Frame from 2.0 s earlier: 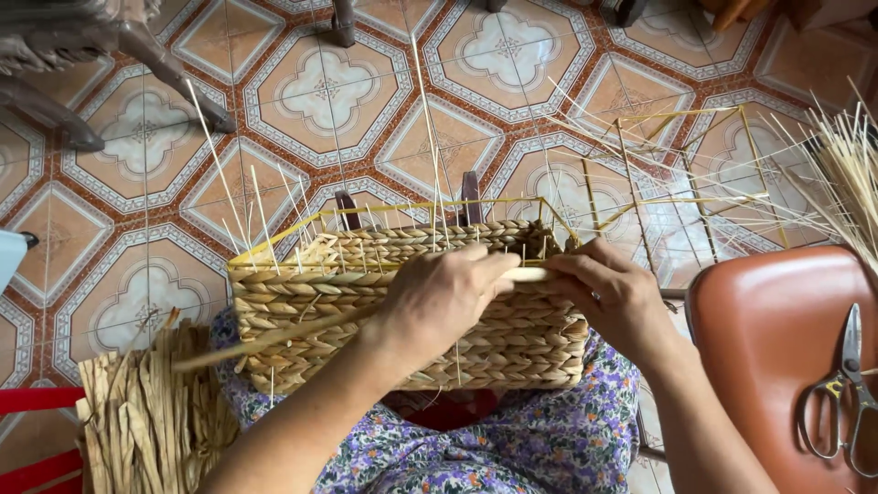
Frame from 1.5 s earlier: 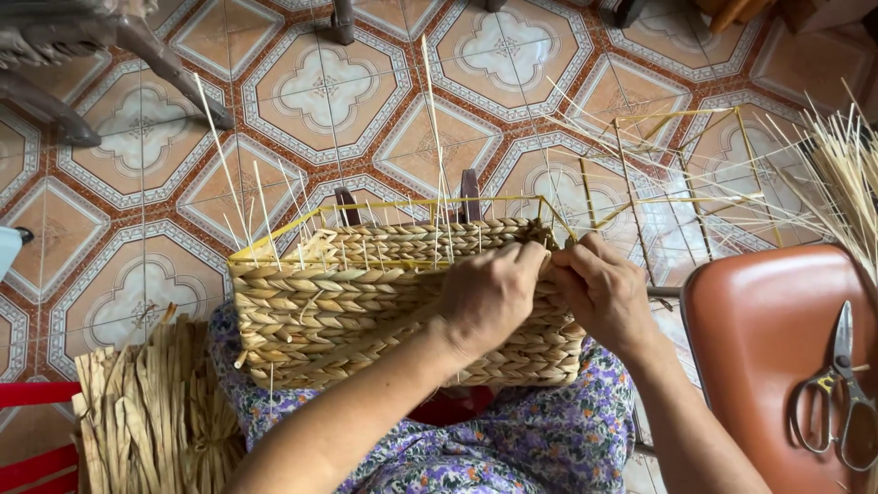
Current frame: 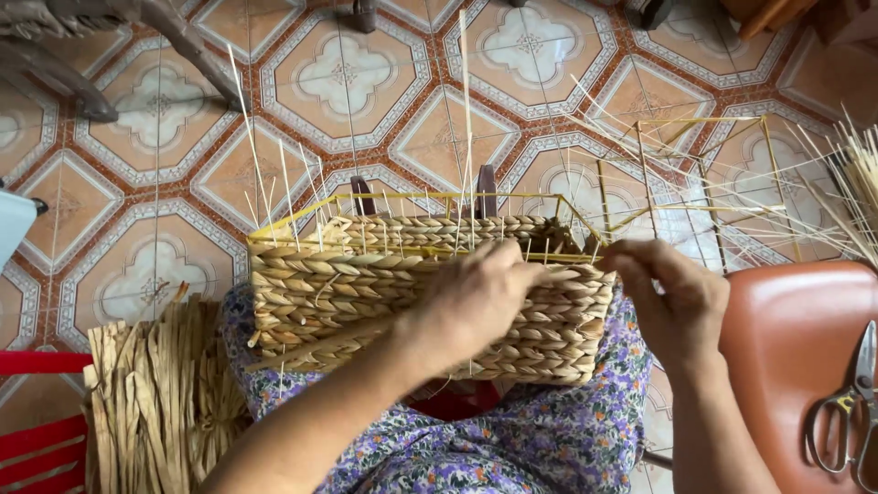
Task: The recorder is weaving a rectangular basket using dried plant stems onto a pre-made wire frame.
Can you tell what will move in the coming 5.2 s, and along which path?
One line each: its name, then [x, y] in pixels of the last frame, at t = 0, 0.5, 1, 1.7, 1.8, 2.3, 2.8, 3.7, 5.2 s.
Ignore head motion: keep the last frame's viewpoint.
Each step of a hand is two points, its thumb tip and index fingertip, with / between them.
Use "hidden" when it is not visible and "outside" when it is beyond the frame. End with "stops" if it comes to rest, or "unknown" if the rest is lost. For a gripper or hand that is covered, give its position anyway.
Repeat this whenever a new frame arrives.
dried golden plant stem: [377, 327] [533, 242] [403, 350] [377, 362] [383, 362] [336, 262] [442, 106] [380, 291] [413, 302]
left hand: [523, 275]/[529, 264] [534, 262]/[549, 262] [549, 281]/[548, 269] [508, 313]/[501, 284] [518, 314]/[524, 272] [488, 260]/[479, 252] [535, 262]/[535, 264] [498, 278]/[491, 267] [428, 272]/[425, 254]
right hand: [597, 262]/[594, 248] [573, 259]/[571, 247] [565, 267]/[556, 256] [566, 257]/[570, 256] [566, 258]/[570, 255] [538, 272]/[536, 253] [563, 257]/[570, 248] [549, 257]/[545, 246] [573, 254]/[571, 247]

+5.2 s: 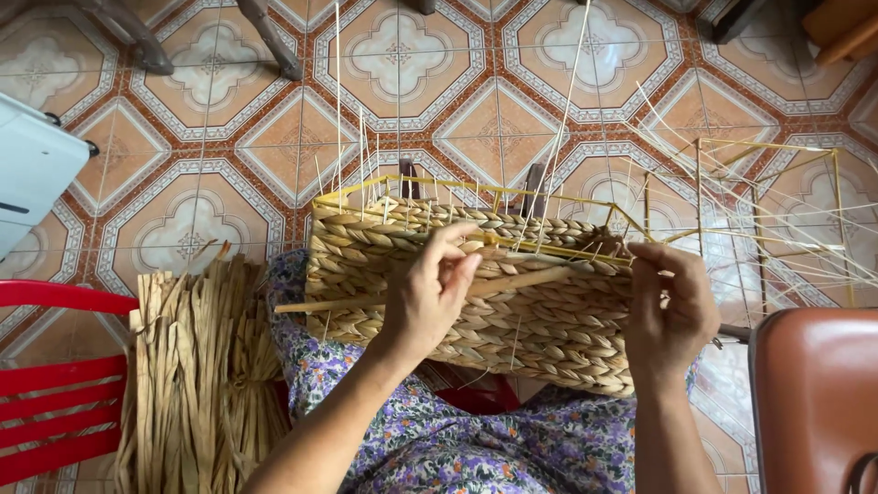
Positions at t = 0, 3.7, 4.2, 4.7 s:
long dried plant stem with a greenish end: hidden [204, 353] [105, 403] hidden
left hand: [482, 261]/[481, 243] [218, 299]/[210, 299] outside/[13, 283] unknown

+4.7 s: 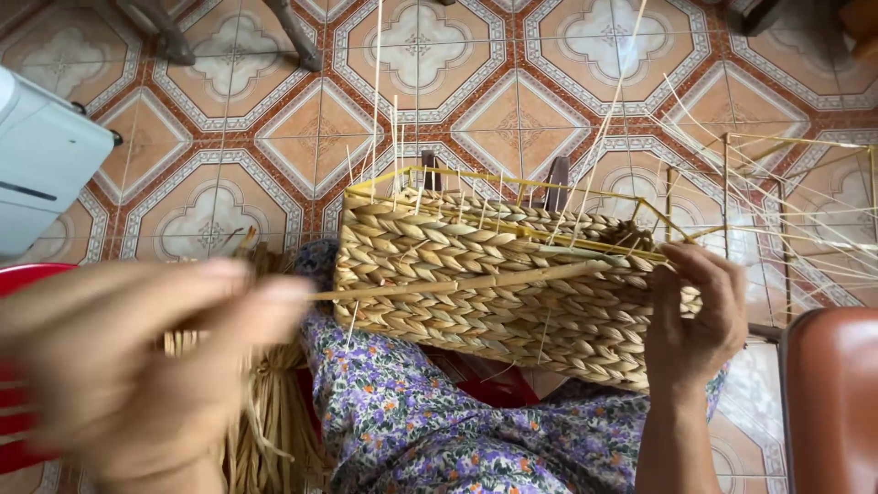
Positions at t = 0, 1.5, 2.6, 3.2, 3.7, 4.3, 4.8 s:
rectangular woven basket on a yellow wire frame: [505, 281] [515, 287] [528, 288] [524, 281] [527, 283] stops
dried golden plant stem: [460, 285] [417, 257] [421, 179] [649, 374] [415, 218] [389, 234] [377, 284]
long dried plant stem with a greenish end: hidden [372, 268] [365, 267] [357, 297] [366, 298] [379, 253] [358, 148]
right hand: [662, 264]/[666, 254] [621, 243]/[629, 228] [596, 246]/[607, 240] [588, 246]/[583, 238] [585, 247]/[591, 243] [560, 264]/[561, 238] [575, 244]/[578, 230]

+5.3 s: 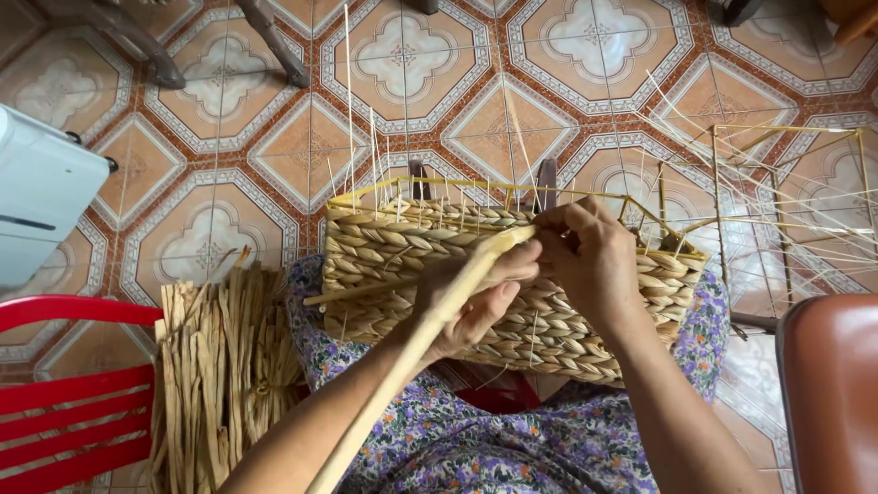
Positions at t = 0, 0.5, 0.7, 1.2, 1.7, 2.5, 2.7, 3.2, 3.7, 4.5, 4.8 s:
dried golden plant stem: [370, 288] [331, 302] [340, 298] [385, 223] [431, 146] [451, 271] [489, 288] [501, 234] [506, 241] [499, 250] [497, 246]
long dried plant stem with a greenish end: [412, 353] [337, 242] [338, 241] [307, 256] [352, 337] [500, 275] [516, 269] [513, 264] [511, 272] [502, 284] [502, 283]
left hand: [511, 280]/[519, 241] [476, 266]/[457, 259] [483, 265]/[472, 244] [493, 249]/[483, 231] [498, 258]/[491, 247] [512, 256]/[510, 245] [527, 259]/[524, 248] [515, 248]/[513, 235] [500, 255]/[492, 242] [479, 257]/[488, 256] [497, 263]/[482, 245]
right hand: [540, 235]/[539, 220] [542, 244]/[545, 236] [540, 241]/[546, 231] [515, 252]/[513, 230] [523, 246]/[525, 232] [622, 161]/[611, 157] [549, 217]/[532, 214] [526, 242]/[503, 226] [549, 223]/[529, 222] [537, 226]/[523, 218] [530, 232]/[516, 227]

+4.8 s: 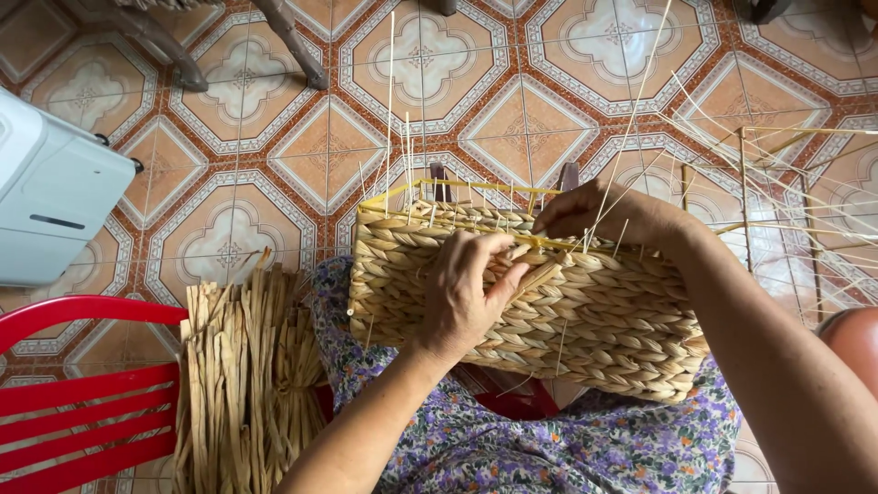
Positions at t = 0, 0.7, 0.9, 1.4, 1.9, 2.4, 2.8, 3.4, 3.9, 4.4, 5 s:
rectangular woven basket on a yellow wire frame: [528, 291] [518, 284] [521, 292] [528, 295] [544, 292] [558, 292] [551, 288] [546, 289] [548, 295] [553, 290] [554, 288]
dried golden plant stem: [521, 247] [419, 244] [425, 268] [403, 269] [419, 254] [436, 313] [428, 279] [481, 246] [367, 308] [389, 302] [359, 313]
long dried plant stem with a greenish end: [528, 284] [463, 344] [463, 344] [463, 344] [463, 344] [463, 344] [550, 297] [243, 264] [341, 222] [349, 268] [379, 262]
left hand: [521, 264]/[506, 245] [423, 274]/[404, 236] [483, 266]/[481, 241] [433, 253]/[444, 251] [388, 256]/[384, 239] [400, 348]/[392, 320] [516, 311]/[537, 257] [471, 274]/[463, 258] [489, 257]/[495, 222] [510, 239]/[515, 238] [509, 269]/[504, 261]
right hand: [552, 232]/[537, 227] [557, 199]/[545, 191] [644, 166]/[641, 142] [550, 260]/[604, 190] [721, 314]/[705, 291] [734, 311]/[726, 289] [728, 294]/[735, 272] [531, 265]/[530, 247] [537, 256]/[538, 247] [536, 253]/[540, 250] [541, 251]/[548, 241]

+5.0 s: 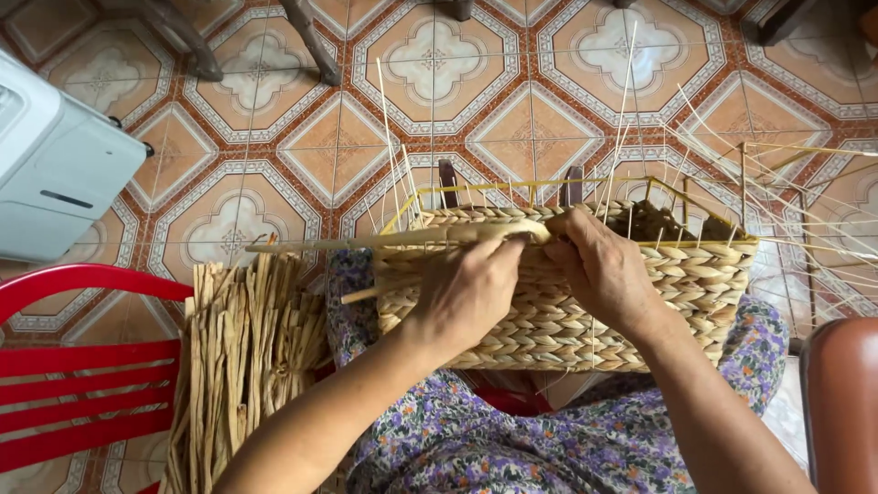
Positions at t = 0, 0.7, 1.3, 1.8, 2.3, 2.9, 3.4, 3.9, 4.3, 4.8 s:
dried golden plant stem: [370, 294] [501, 286] [507, 259] [471, 209] [425, 255] [471, 270] hidden hidden hidden hidden
long dried plant stem with a greenish end: [398, 240] [374, 279] [352, 313] [350, 341] [362, 340] [293, 324] [346, 310] [293, 266] [279, 301] [349, 285]
left hand: [520, 260]/[515, 252] [486, 264]/[465, 261] [481, 278]/[493, 263] [507, 258]/[499, 249] [466, 266]/[460, 256] [454, 277]/[458, 262] [459, 253]/[466, 258] [489, 258]/[486, 251] [474, 271]/[469, 255] [481, 309]/[458, 275]
right hand: [552, 244]/[560, 236] [539, 260]/[543, 245] [556, 242]/[555, 222] [534, 245]/[538, 233] [524, 258]/[520, 247] [497, 279]/[491, 249] [502, 260]/[498, 246] [515, 252]/[518, 237] [504, 262]/[500, 249] [507, 250]/[511, 239]

